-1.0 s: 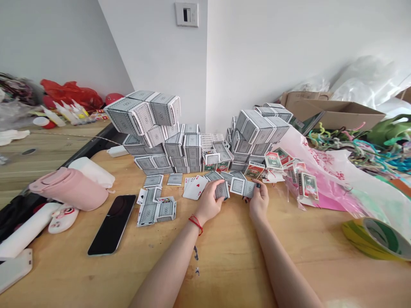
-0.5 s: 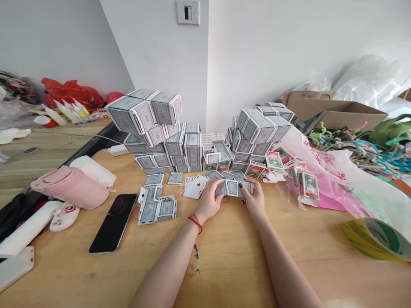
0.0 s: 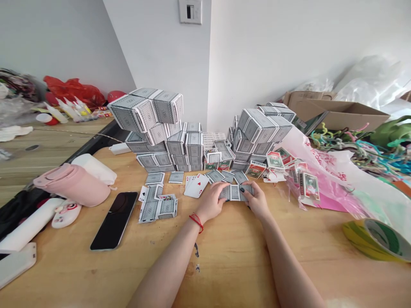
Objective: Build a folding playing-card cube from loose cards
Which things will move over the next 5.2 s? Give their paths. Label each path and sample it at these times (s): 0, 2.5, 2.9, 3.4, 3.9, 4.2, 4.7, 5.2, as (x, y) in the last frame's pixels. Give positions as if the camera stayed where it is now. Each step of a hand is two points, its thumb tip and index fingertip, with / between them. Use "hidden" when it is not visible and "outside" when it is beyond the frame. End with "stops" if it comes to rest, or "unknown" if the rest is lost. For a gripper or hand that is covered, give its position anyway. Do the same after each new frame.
linked strip of folded playing cards: (234, 192) (212, 197) (212, 193) (210, 182) (214, 186) (214, 186) (217, 186) (219, 190)
folded grey-backed playing card: hidden hidden hidden (230, 175) (233, 178) (239, 177) (234, 183) (234, 187)
left hand: (225, 199)/(231, 185) (209, 189)/(209, 198) (207, 187)/(209, 195) (207, 180)/(207, 178) (213, 187)/(212, 181) (212, 186)/(212, 183) stops
right hand: (241, 188)/(243, 186) (205, 192)/(202, 192) (208, 187)/(204, 183) (230, 177)/(230, 177) (244, 178)/(241, 179) (240, 183)/(246, 171) (235, 188)/(238, 171) (236, 191)/(236, 181)

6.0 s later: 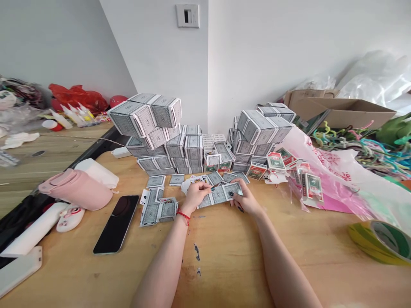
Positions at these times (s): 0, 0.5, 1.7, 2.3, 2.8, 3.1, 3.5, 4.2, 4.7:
linked strip of folded playing cards: (219, 194) (219, 195) (223, 188) (218, 191) (218, 193) (217, 183) (211, 187) (203, 183) (204, 184)
folded grey-backed playing card: (232, 191) (232, 191) (231, 182) hidden hidden hidden hidden hidden hidden
folded grey-backed playing card: hidden hidden hidden hidden hidden (219, 199) (219, 199) (222, 192) (228, 184)
left hand: (211, 191)/(212, 190) (212, 191)/(213, 190) (215, 187)/(216, 186) (213, 186)/(215, 186) (214, 187)/(215, 188) (201, 178)/(208, 177) (208, 179)/(204, 171) (196, 175)/(204, 170) (199, 177)/(208, 175)
right hand: (232, 195)/(232, 185) (230, 195)/(230, 186) (239, 184)/(239, 177) (226, 187)/(224, 181) (224, 188)/(222, 191) (232, 183)/(229, 187) (227, 197)/(219, 189) (220, 198)/(224, 185) (230, 187)/(233, 181)

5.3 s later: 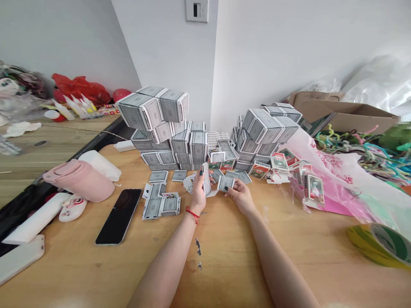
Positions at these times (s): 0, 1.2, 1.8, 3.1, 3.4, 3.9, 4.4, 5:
linked strip of folded playing cards: hidden (205, 179) (199, 175) (204, 179) (199, 178) (196, 179) (199, 182) (201, 183)
folded grey-backed playing card: (226, 184) (218, 187) (220, 191) (216, 195) (213, 195) stops
right hand: (228, 188)/(230, 181) (223, 191)/(222, 183) (222, 198)/(221, 178) (219, 203)/(219, 180) (216, 203)/(217, 180) (213, 202)/(217, 182) (213, 201)/(217, 182) (219, 191)/(217, 179)

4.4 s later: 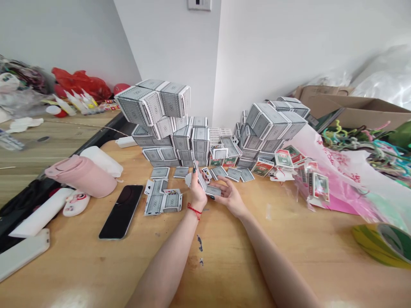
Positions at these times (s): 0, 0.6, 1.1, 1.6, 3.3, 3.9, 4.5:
folded grey-backed playing card: (213, 191) (213, 191) (206, 185) (205, 190) hidden hidden hidden
left hand: (195, 171)/(198, 164) (198, 169)/(204, 164) (183, 168)/(195, 163) (182, 166)/(198, 159) unknown
right hand: (215, 198)/(219, 178) (221, 188)/(219, 176) (209, 186)/(202, 177) (218, 183)/(210, 182) (234, 186)/(234, 182) (230, 189)/(236, 177) (228, 196)/(231, 178)

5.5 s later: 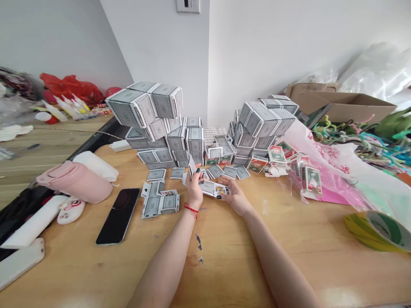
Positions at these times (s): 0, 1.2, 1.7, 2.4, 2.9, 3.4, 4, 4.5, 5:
linked strip of folded playing cards: (198, 178) (199, 179) (202, 180) (204, 181) (205, 183) (202, 181) (192, 177) stops
folded face card: (220, 190) (223, 188) (220, 190) (221, 191) (222, 194) (216, 193) (211, 184) (210, 182) (208, 182)
folded white-edged playing card: hidden hidden hidden hidden (216, 172) (216, 171) (225, 178) (224, 184) (224, 185)
left hand: (198, 172)/(201, 166) (195, 173)/(199, 166) (200, 174)/(203, 169) (203, 175)/(205, 170) (201, 173)/(205, 169) (200, 173)/(202, 169) (183, 171)/(187, 165) (180, 171)/(183, 165) (180, 171)/(182, 163)
right hand: (220, 197)/(222, 177) (220, 188)/(223, 190) (218, 188)/(219, 193) (219, 186)/(219, 192) (234, 178)/(229, 186) (215, 178)/(223, 166) (231, 189)/(231, 172) (231, 195)/(229, 176) (229, 196)/(228, 177)

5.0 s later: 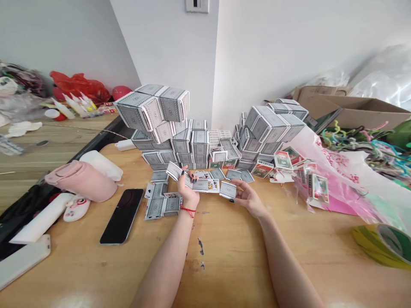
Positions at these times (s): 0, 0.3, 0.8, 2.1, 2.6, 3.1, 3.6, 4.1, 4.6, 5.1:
linked strip of folded playing cards: (193, 181) (195, 181) (198, 183) (206, 186) (207, 186) (205, 189) (204, 196) (209, 201) (210, 209) (211, 212)
folded white-edged playing card: (228, 190) (227, 190) (228, 195) (226, 195) (227, 195) (222, 205) (213, 221) (208, 226) (205, 234) (206, 240)
folded court card with grey back: hidden hidden hidden (218, 174) (218, 174) (218, 174) (221, 175) (233, 182) (243, 178) (243, 177)
left hand: (185, 174)/(186, 166) (187, 173)/(190, 167) (189, 174)/(194, 169) (197, 175)/(201, 169) (197, 175)/(201, 167) (195, 173)/(203, 167) (194, 172)/(208, 170) (205, 175)/(210, 171) (215, 180)/(224, 183) (219, 184)/(230, 188)
right hand: (233, 201)/(232, 181) (232, 200)/(232, 182) (226, 205)/(224, 186) (219, 202)/(220, 187) (233, 191)/(231, 173) (206, 189)/(205, 189) (214, 185)/(210, 185) (240, 181)/(238, 178) (253, 178)/(249, 185) (247, 179)/(247, 177)

